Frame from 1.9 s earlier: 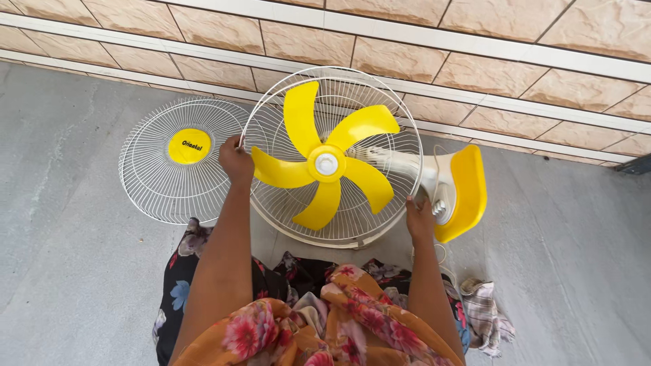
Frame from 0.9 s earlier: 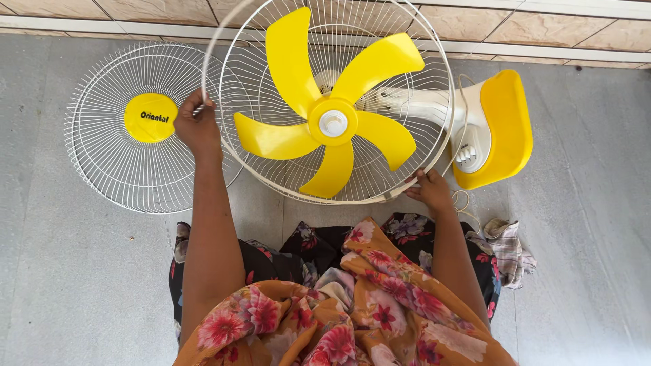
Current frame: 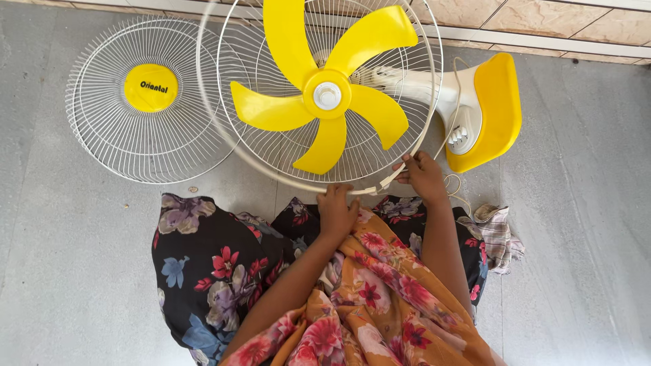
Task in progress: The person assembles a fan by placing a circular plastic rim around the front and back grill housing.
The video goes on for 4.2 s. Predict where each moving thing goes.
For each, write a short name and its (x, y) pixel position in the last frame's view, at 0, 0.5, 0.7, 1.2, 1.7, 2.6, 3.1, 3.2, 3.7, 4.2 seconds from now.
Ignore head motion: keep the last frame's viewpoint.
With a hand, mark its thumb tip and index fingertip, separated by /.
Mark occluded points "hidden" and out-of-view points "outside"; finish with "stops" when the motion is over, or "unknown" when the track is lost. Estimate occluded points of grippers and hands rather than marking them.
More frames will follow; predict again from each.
white circular plastic rim: (316, 79) (346, 121) (349, 119) (346, 116) (345, 116) (346, 114) (343, 113) (344, 116) (344, 131) (343, 113)
left hand: (354, 201)/(348, 189) (345, 179)/(347, 160) (350, 183)/(348, 156) (340, 187)/(345, 170) (344, 194)/(344, 179) (346, 195)/(349, 185) (349, 188)/(348, 170) (352, 190)/(349, 171) (370, 211)/(366, 194) (295, 185)/(273, 186)
right hand: (407, 155)/(403, 159) (379, 169)/(382, 146) (365, 173)/(375, 158) (363, 184)/(366, 169) (389, 178)/(374, 173) (387, 175)/(375, 173) (368, 198)/(389, 171) (368, 202)/(390, 175) (435, 161)/(455, 155) (403, 177)/(405, 167)

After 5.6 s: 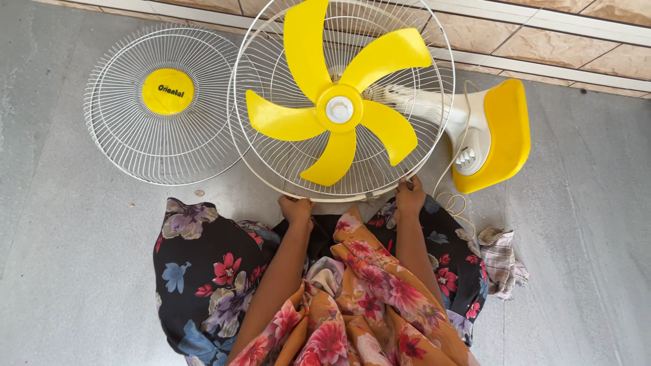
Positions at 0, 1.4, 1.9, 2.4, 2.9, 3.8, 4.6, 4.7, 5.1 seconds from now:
white circular plastic rim: (338, 100) (363, 83) (339, 87) (344, 85) (348, 82) (347, 87) (342, 87) (341, 83) (339, 79)
left hand: (307, 198)/(294, 192) (317, 194)/(303, 184) (312, 196)/(301, 191) (311, 193)/(299, 187) (310, 191)/(299, 185) (283, 179)/(283, 176) (239, 132)/(235, 132) (239, 127)/(234, 126) (238, 125)/(229, 109)
right hand: (401, 179)/(406, 171) (412, 180)/(413, 175) (408, 173)/(409, 172) (407, 172)/(408, 171) (407, 170)/(407, 167) (404, 168)/(411, 163) (410, 160)/(413, 161) (414, 156)/(416, 158) (424, 149)/(429, 144)

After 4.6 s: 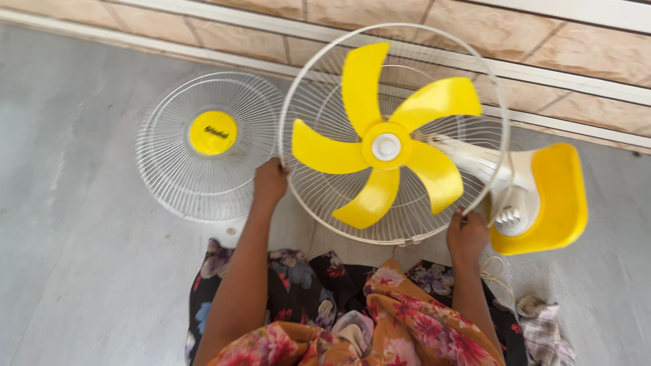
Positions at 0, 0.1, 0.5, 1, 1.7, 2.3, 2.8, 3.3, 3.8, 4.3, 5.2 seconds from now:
white circular plastic rim: (394, 133) (393, 129) (392, 126) (389, 127) (389, 125) (388, 134) (396, 133) (397, 132) (397, 133) (392, 134) (377, 134)
left hand: (287, 167)/(283, 167) (289, 163)/(284, 162) (289, 162)/(282, 146) (289, 169)/(280, 158) (285, 169)/(276, 156) (278, 159)/(276, 145) (275, 134)/(275, 128) (274, 134)/(275, 118) (274, 134)/(275, 118) (273, 134)/(272, 120) (269, 138)/(267, 119)
right hand: (458, 210)/(461, 211) (463, 206)/(465, 208) (475, 201)/(480, 196) (484, 188)/(492, 180) (483, 186)/(493, 181) (478, 191)/(486, 188) (478, 191)/(484, 189) (477, 191)/(483, 189) (476, 192)/(483, 188) (480, 184)/(496, 177) (332, 43)/(340, 41)

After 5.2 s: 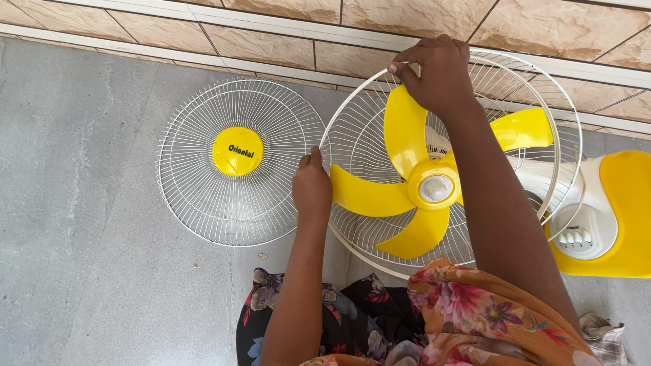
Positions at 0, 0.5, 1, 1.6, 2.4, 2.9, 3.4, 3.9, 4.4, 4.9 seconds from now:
white circular plastic rim: (439, 165) (453, 159) (456, 161) stops
right hand: (391, 69)/(399, 65) (401, 70)/(401, 68) (431, 62)/(420, 50) (478, 55)/(475, 46) (470, 60)/(475, 51) (522, 65)/(517, 54) (563, 80)/(552, 82) (570, 89)/(561, 86) (602, 132)/(602, 127) (603, 160)/(596, 162)

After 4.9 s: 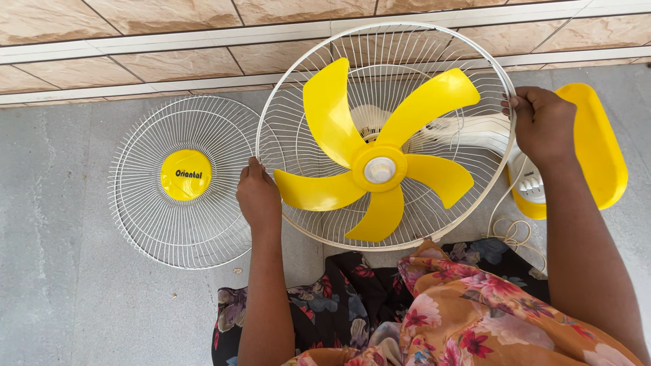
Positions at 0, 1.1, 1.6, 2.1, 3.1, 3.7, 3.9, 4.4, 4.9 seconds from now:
left hand: (262, 170)/(256, 158) (263, 169)/(257, 156) (263, 168)/(260, 155) (266, 166)/(264, 157) (268, 168)/(265, 160) (276, 177)/(268, 171) (276, 177)/(268, 171) (280, 187)/(270, 179) (296, 204)/(290, 199)
right hand: (516, 97)/(512, 100) (521, 141)/(517, 138) (518, 153)/(516, 144) (505, 176)/(509, 172) (412, 250)/(411, 250) (410, 242)/(410, 239) (409, 240)/(409, 237) (410, 237)/(410, 231) (412, 235)/(410, 233)

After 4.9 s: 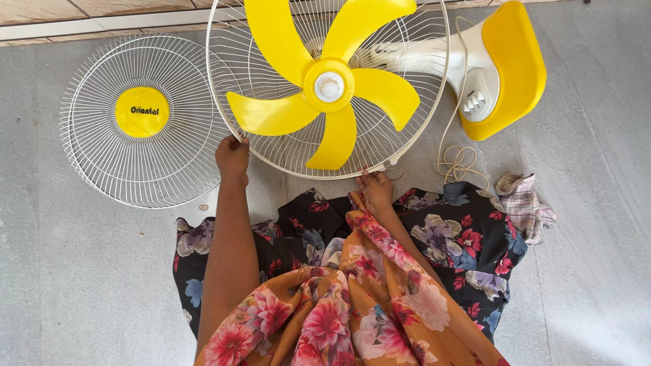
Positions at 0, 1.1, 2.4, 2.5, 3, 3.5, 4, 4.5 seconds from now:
white circular plastic rim: (328, 63) (326, 64) (327, 59) (326, 57) (322, 52) (320, 46) (319, 43) (314, 51)
left hand: (248, 140)/(243, 136) (252, 147)/(251, 150) (251, 145)/(248, 147) (251, 143)/(247, 146) (222, 116)/(211, 104) (204, 97)/(196, 74) (202, 95)/(198, 75) (199, 94)/(191, 71)
right hand: (365, 172)/(364, 171) (368, 169)/(366, 172) (414, 132)/(418, 129) (420, 125)/(423, 123) (435, 91)/(443, 81) (446, 65)/(446, 57) (445, 59)/(444, 51) (445, 16)/(434, 19)

